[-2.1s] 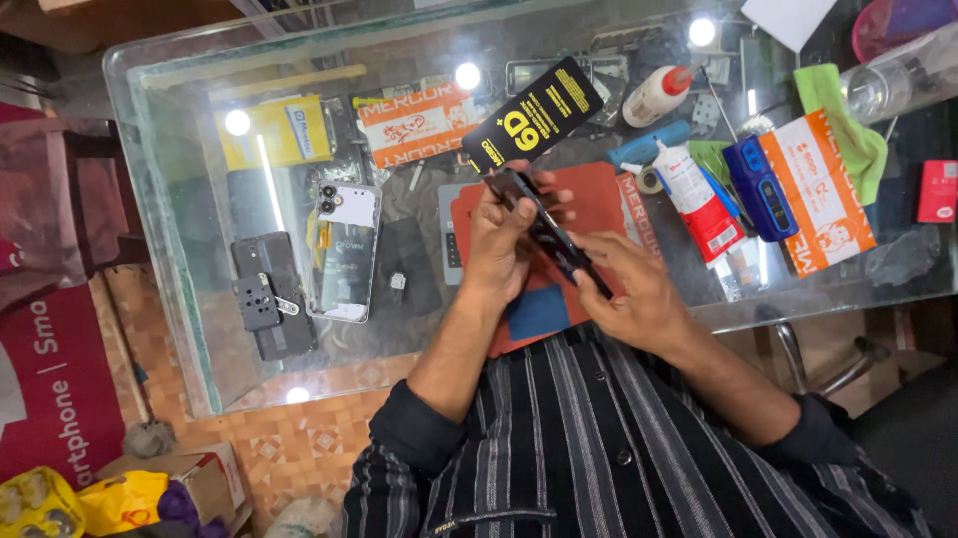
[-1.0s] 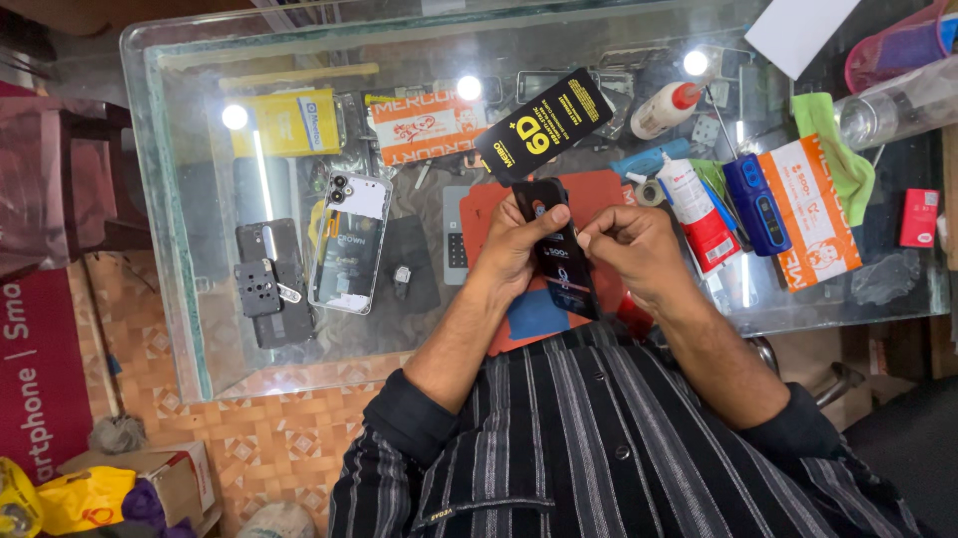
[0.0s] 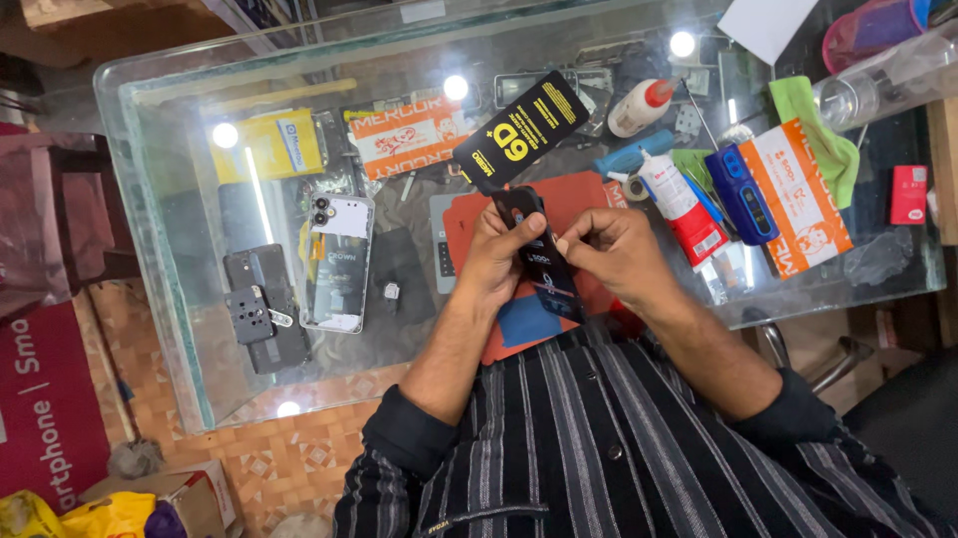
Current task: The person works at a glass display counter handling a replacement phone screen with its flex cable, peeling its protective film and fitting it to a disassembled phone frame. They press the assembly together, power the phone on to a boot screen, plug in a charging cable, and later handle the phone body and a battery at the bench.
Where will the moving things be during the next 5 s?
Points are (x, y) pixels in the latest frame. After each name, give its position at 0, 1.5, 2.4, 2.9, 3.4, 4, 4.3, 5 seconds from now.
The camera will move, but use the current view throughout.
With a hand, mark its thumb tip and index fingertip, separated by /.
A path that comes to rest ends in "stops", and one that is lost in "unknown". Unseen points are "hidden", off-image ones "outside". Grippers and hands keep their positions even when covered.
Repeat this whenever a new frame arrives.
black smartphone with printed screen film: (539, 254) (538, 255) (537, 256) (543, 236) (531, 235) stops
left hand: (542, 219)/(529, 211) (538, 220)/(525, 211) (538, 218)/(525, 206) (488, 193)/(514, 176) (509, 250)/(511, 224) (509, 254)/(511, 224) (508, 251)/(510, 221) (511, 232)/(513, 211)
right hand: (562, 245)/(564, 244) (559, 246)/(560, 247) (559, 245)/(561, 246) (571, 243)/(567, 227) (561, 243)/(554, 231) (561, 249)/(551, 230) (558, 251)/(550, 232) (562, 239)/(557, 228)

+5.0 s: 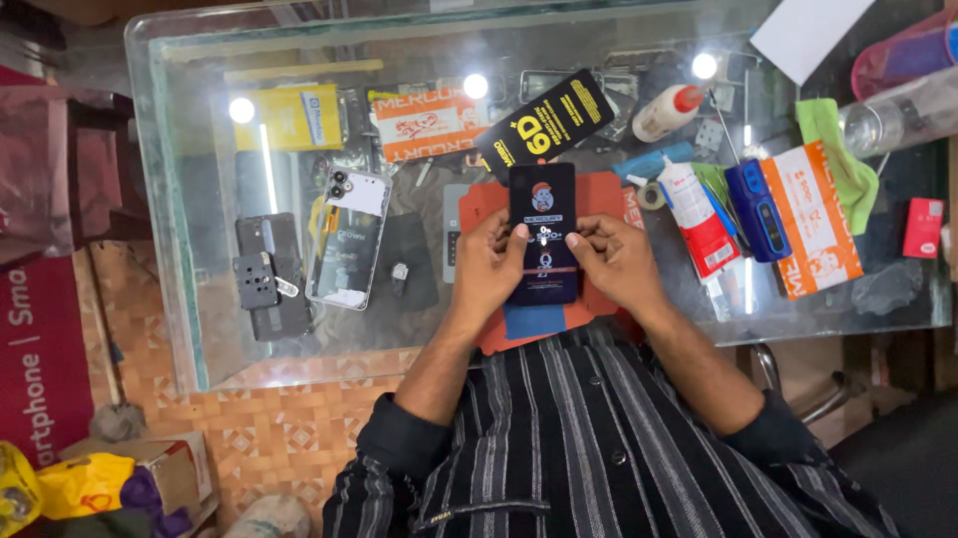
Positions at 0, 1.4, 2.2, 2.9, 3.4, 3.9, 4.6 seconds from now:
black smartphone with printed screen film: (542, 235) (552, 232) (552, 233) (552, 238) (555, 267) (526, 338) (253, 534)
left hand: (522, 227)/(526, 206) (529, 225)/(532, 209) (528, 224)/(533, 210) (524, 215)/(528, 216) (514, 241)/(515, 230) (476, 339)/(456, 305) outside/(182, 497)
right hand: (571, 239)/(567, 229) (580, 237)/(577, 229) (582, 237)/(577, 229) (575, 242)/(575, 232) (583, 266)/(581, 253) (559, 329)/(555, 317) (307, 493)/(299, 480)

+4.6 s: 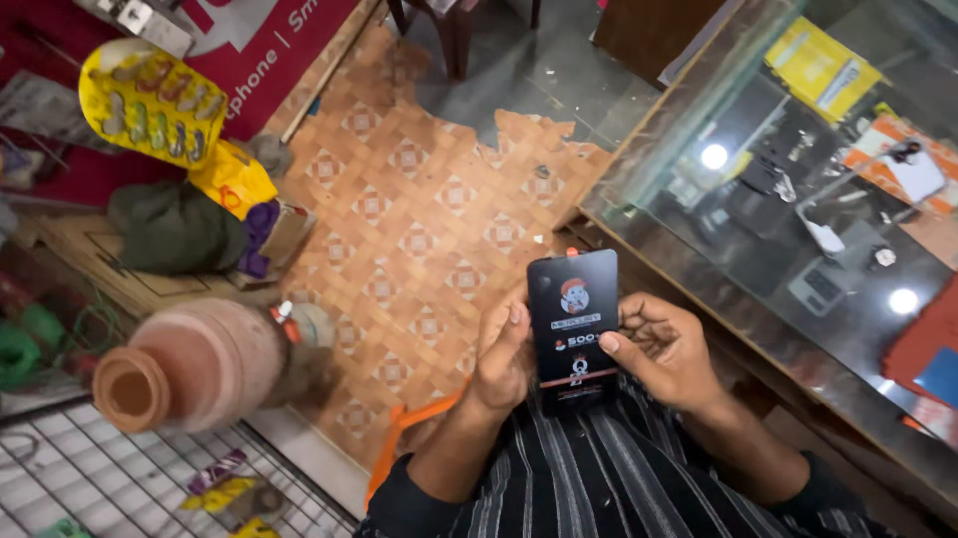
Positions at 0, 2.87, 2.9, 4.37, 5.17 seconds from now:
black smartphone with printed screen film: (575, 332) outside outside outside outside
left hand: (519, 304)/(562, 257) outside outside outside outside
right hand: (606, 339)/(603, 324) outside outside outside outside

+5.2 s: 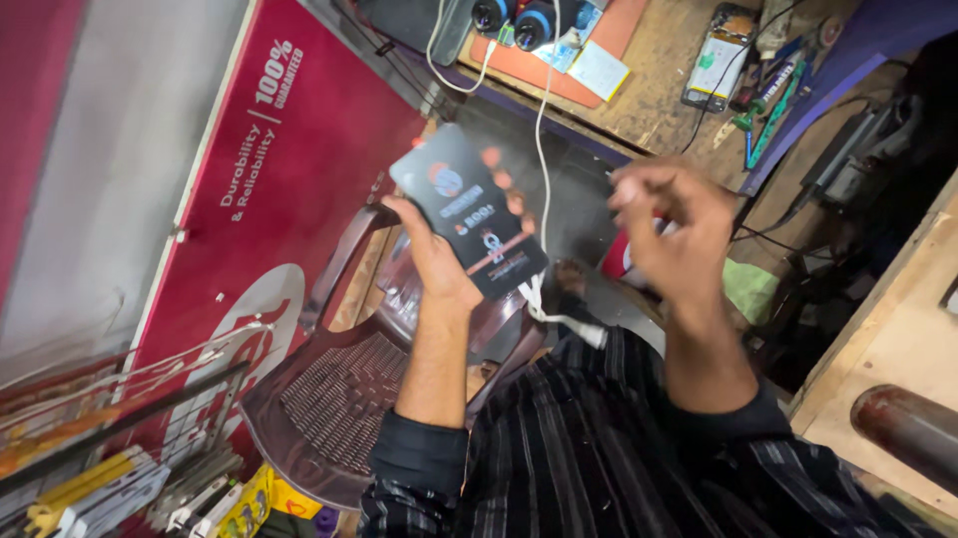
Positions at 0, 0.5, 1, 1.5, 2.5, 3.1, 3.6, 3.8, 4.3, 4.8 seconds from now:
black smartphone with printed screen film: (469, 212) (525, 210) (514, 219) (525, 212) (567, 195) (602, 91) (602, 57) (601, 47) (601, 53) (603, 30)
white multi-head charging cable: (587, 332) (549, 309) (548, 315) (549, 313) (539, 298) (563, 189) (562, 166) (562, 152) (513, 141) (523, 135)
white phone battery with yellow edge: (599, 70) (599, 70) (599, 70) (586, 65) (631, 82) (648, 95) (638, 62) (624, 56) (642, 41) (678, 1)
left hand: (384, 197)/(487, 156) (533, 213)/(547, 176) (516, 219)/(529, 182) (532, 214)/(538, 180) (574, 195)/(574, 168) (616, 79)/(606, 48) (607, 75)/(587, 24) (608, 79)/(593, 16) (610, 96)/(587, 25) (623, 59)/(589, 8)
right hand: (630, 182)/(627, 179) (578, 61)/(599, 23) outside (556, 88)/(594, 33) (600, 70)/(612, 45) (609, 88)/(616, 69) (612, 41)/(627, 28) (602, 40)/(608, 37) (619, 28)/(629, 29) outside

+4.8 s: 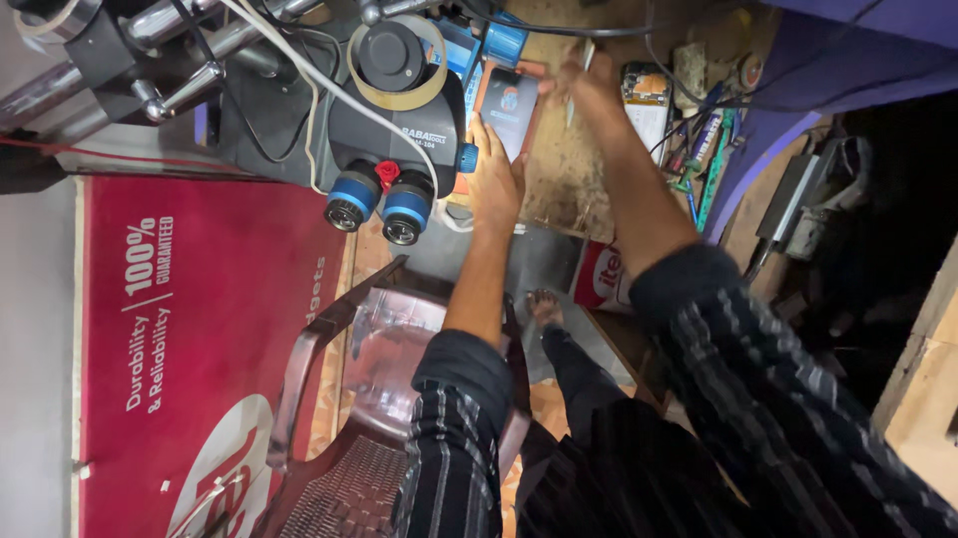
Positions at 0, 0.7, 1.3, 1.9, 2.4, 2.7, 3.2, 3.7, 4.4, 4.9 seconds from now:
black smartphone with printed screen film: (506, 114) (498, 131) (498, 131) (498, 131) (498, 131) (498, 131) (502, 116) (502, 123) (517, 136) (519, 137)
white multi-head charging cable: (452, 224) (471, 212) (471, 212) (471, 212) (503, 293) (516, 309) (557, 283) (531, 285) (537, 278) (529, 270)
white phone battery with yellow edge: (579, 72) (567, 340) (606, 511) (575, 227) (582, 178) stops
left hand: (536, 138)/(484, 94) (527, 379)/(523, 352) (472, 477)/(477, 455) (512, 249)/(452, 220) (476, 268)/(493, 290) (390, 295)/(449, 299) (538, 147)/(468, 90) (542, 129)/(493, 102) (551, 120)/(548, 137) (554, 117)/(546, 133)
right hand: (553, 37)/(551, 23) (580, 320)/(535, 285) (590, 522)/(583, 487) (523, 204)/(583, 159) (530, 216)/(492, 234) (560, 223)/(536, 226) (573, 211)/(558, 209) (553, 182)/(537, 185) (536, 194)/(547, 176) (519, 186)/(523, 175)

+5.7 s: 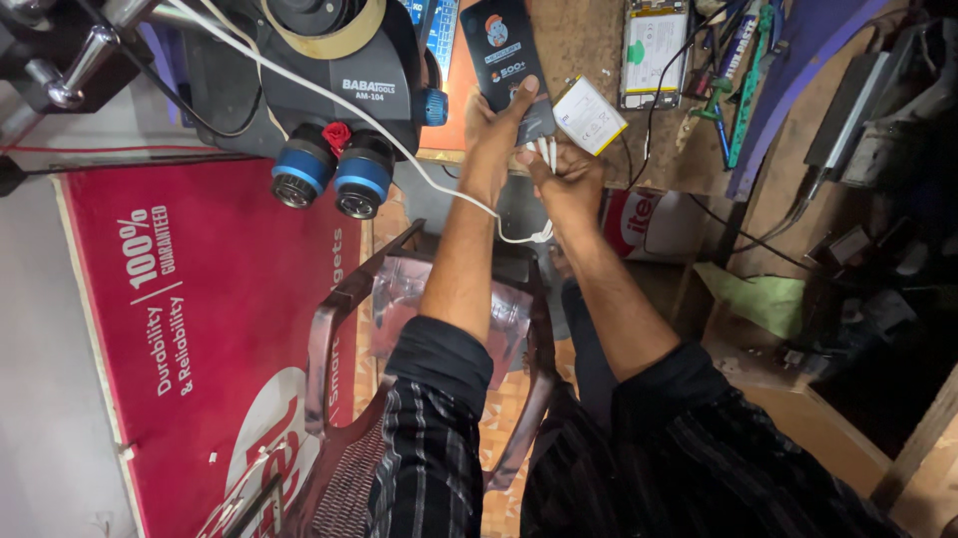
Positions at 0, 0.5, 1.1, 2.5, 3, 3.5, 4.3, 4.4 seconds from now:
white multi-head charging cable: (540, 236) (536, 237) (494, 228) (471, 228) (468, 227) (463, 207) stops
left hand: (549, 46)/(528, 55) (539, 49)/(517, 56) (510, 58)/(486, 49) (515, 138)/(463, 31) (515, 137)/(471, 34) (455, 116)/(456, 95) (465, 329)/(476, 319) (469, 339)/(478, 328)
right hand: (510, 130)/(513, 127) (512, 129)/(516, 136) (515, 148)/(524, 127) (506, 156)/(509, 143) (509, 159)/(514, 141) (531, 174)/(552, 193) (582, 108)/(612, 90) (590, 112)/(610, 107)

